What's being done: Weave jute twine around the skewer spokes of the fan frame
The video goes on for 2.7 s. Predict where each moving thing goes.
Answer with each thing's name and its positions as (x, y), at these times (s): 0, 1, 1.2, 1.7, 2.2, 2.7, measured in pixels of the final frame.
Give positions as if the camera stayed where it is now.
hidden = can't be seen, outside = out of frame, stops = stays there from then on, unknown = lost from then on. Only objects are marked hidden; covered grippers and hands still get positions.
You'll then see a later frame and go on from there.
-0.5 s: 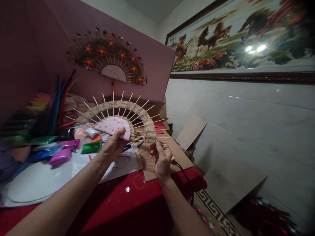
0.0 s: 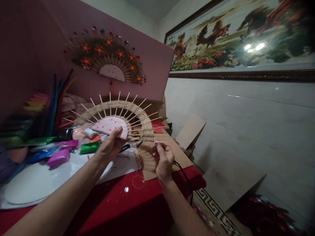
floral-patterned hot glue gun: (156, 146) (166, 146) (168, 146) (180, 157) (169, 157) (168, 157)

